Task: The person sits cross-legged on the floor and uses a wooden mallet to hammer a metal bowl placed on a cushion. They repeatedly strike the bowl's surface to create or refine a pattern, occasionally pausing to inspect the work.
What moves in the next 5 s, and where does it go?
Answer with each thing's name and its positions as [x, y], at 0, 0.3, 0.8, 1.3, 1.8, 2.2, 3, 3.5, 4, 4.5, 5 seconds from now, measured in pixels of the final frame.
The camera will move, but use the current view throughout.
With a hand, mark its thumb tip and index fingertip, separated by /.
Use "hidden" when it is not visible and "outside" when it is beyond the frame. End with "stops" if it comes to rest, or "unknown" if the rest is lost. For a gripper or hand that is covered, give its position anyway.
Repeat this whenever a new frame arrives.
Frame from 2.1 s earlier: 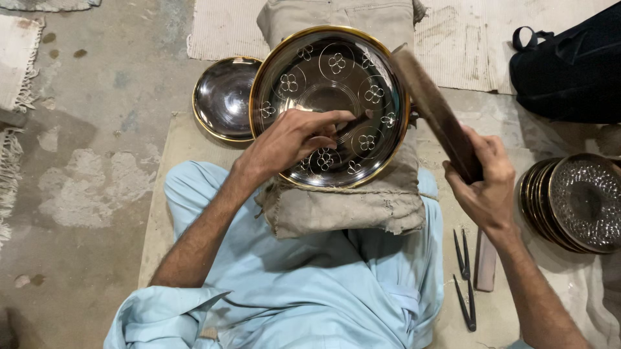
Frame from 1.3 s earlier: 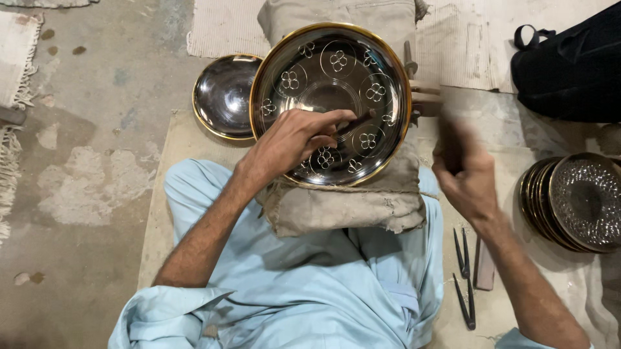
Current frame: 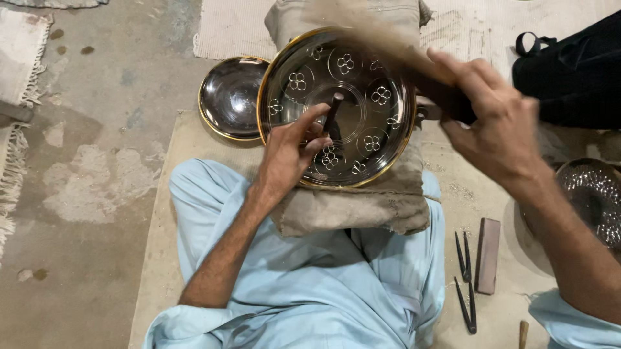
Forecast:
wooden mallet stick: [417, 70] [404, 45] [369, 62] [374, 73] [396, 87] [456, 114] [424, 149] [447, 201] [429, 209] [442, 144] [452, 107]
small metal chisel: [331, 114] [324, 114] [302, 126] [303, 125] [331, 119] [348, 127] [357, 133] [356, 151] [348, 128] [347, 120] [347, 120]
left hand: [328, 140]/[327, 106] [329, 140]/[319, 105] [320, 140]/[298, 113] [322, 138]/[304, 118] [332, 146]/[327, 113] [334, 152]/[344, 119] [339, 155]/[353, 124] [343, 165]/[370, 147] [341, 147]/[360, 116] [333, 147]/[345, 111] [333, 144]/[343, 111]
right hand: [438, 107]/[441, 56] [427, 99]/[422, 34] [403, 93]/[379, 36] [405, 90]/[367, 49] [438, 106]/[419, 67] [445, 181]/[462, 126] [447, 208]/[459, 164] [420, 235]/[454, 212] [413, 255]/[435, 230] [454, 193]/[474, 154] [458, 159]/[472, 102]

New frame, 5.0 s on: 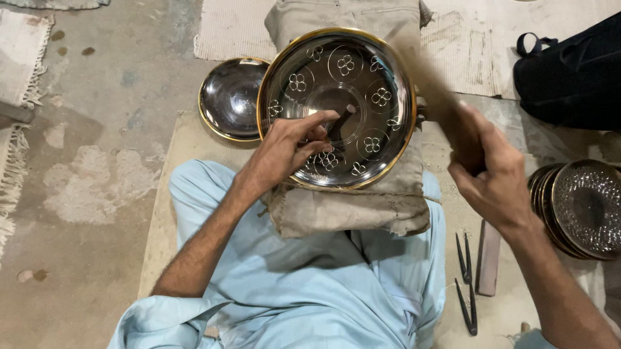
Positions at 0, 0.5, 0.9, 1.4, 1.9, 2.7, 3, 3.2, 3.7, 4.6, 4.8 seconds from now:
wooden mallet stick: [444, 109] [417, 96] [410, 95] [412, 83] [377, 61] [407, 76] [388, 74] [409, 78] [435, 98] [444, 106] [413, 128]
small metal chisel: [341, 122] [333, 123] [331, 119] [320, 124] [298, 126] [289, 134] [289, 135] [299, 129] [309, 128] [338, 131] [341, 134]
left hand: [328, 146]/[337, 113] [322, 145]/[330, 113] [320, 145]/[326, 111] [320, 145]/[318, 115] [313, 145]/[296, 115] [314, 146]/[294, 125] [316, 146]/[288, 114] [320, 150]/[301, 124] [322, 150]/[307, 117] [329, 157]/[335, 120] [328, 157]/[338, 123]
right hand: [451, 160]/[464, 103] [443, 136]/[452, 88] [442, 154]/[436, 96] [439, 134]/[430, 77] [426, 105]/[404, 46] [405, 89]/[362, 62] [396, 87]/[364, 53] [407, 89]/[367, 63] [445, 112]/[400, 76] [454, 157]/[465, 100] [451, 161]/[441, 117]

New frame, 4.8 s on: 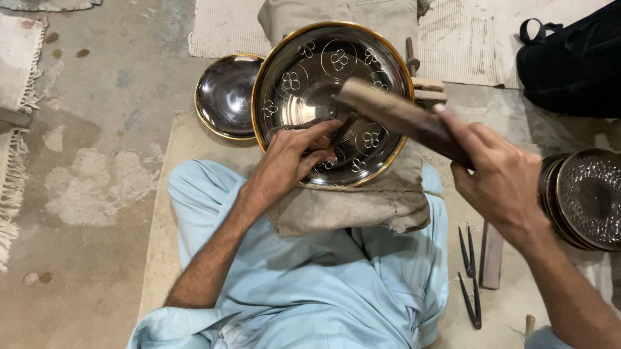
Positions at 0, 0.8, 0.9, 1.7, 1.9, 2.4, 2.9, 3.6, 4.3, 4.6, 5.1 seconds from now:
wooden mallet stick: [417, 124] [428, 198] [400, 255] [358, 280] stops
small metal chisel: [343, 130] [331, 124] [314, 119] [311, 122] [308, 122] [296, 109] [281, 121] [368, 160] [445, 193] [408, 205] [401, 224]
rectangular sharpening stone: [491, 257] [491, 257] [491, 257] [491, 257] [513, 261] [452, 199] [346, 161] [354, 164] [347, 167] [341, 162] [342, 168]
left hand: [329, 154]/[340, 119] [322, 147]/[333, 111] [314, 146]/[316, 108] [315, 150]/[308, 109] [314, 150]/[306, 108] [300, 122]/[309, 122] [299, 122]/[306, 115] [306, 124]/[305, 113] [287, 107]/[321, 101] [282, 104]/[317, 97] [279, 107]/[317, 114]
right hand: [458, 157]/[446, 111] [443, 231]/[446, 194] [421, 276]/[403, 241] [489, 237]/[508, 242] [481, 236]/[504, 237] [430, 201]/[453, 165] [332, 168]/[349, 115] [319, 58]/[315, 42] [461, 221]/[439, 180] [411, 212]/[404, 190] [393, 227]/[388, 209]

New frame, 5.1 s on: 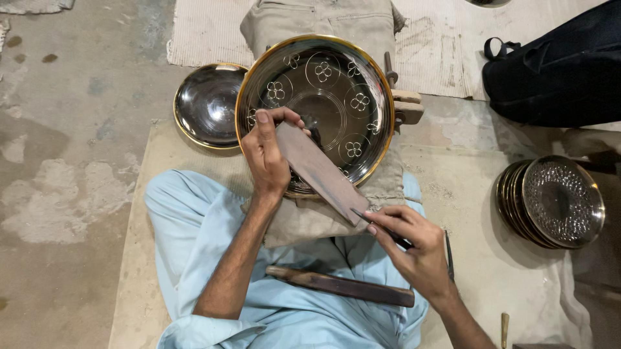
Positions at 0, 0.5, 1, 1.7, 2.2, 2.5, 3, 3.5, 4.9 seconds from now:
small metal chisel: [381, 228] [374, 235] [375, 236] [373, 235] [366, 229] [376, 240] [367, 230] [361, 225] [370, 233]
right hand: [374, 231]/[369, 213] [363, 237]/[357, 221] [364, 235]/[360, 220] [360, 231]/[356, 215] [354, 225]/[351, 210] [361, 236]/[358, 219] [354, 227]/[351, 211] [350, 221]/[347, 207] [355, 227]/[353, 212]

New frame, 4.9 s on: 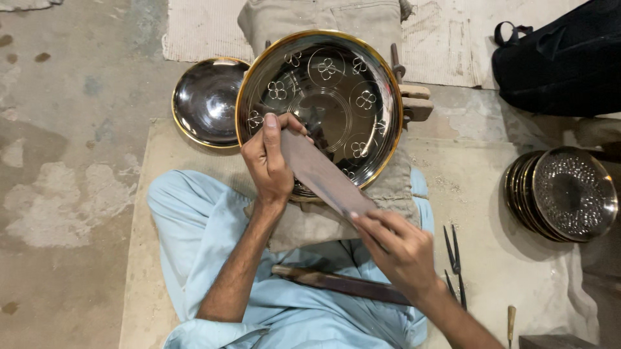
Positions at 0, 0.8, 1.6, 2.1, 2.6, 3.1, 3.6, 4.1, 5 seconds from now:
small metal chisel: [375, 236] [365, 226] [364, 227] [360, 223] [363, 226] [368, 234] [380, 209] [381, 238] [383, 243]
right hand: [359, 229]/[356, 215] [354, 224]/[350, 208] [352, 221]/[349, 207] [348, 221]/[345, 207] [351, 225]/[348, 209] [356, 231]/[353, 216] [358, 201]/[360, 184] [371, 236]/[369, 223] [369, 236]/[367, 222]

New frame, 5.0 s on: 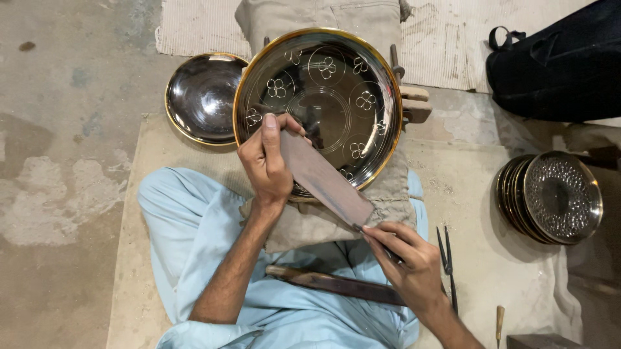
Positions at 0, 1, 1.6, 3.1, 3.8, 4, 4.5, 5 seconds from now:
small metal chisel: [380, 244] [373, 234] [360, 220] [378, 244] [359, 219] [376, 241] [370, 235] [363, 224]
right hand: [367, 236]/[365, 222] [357, 225]/[356, 212] [351, 219]/[349, 205] [363, 232]/[362, 218] [349, 219]/[349, 205] [362, 229]/[362, 218] [358, 227]/[358, 215] [352, 218]/[352, 205]

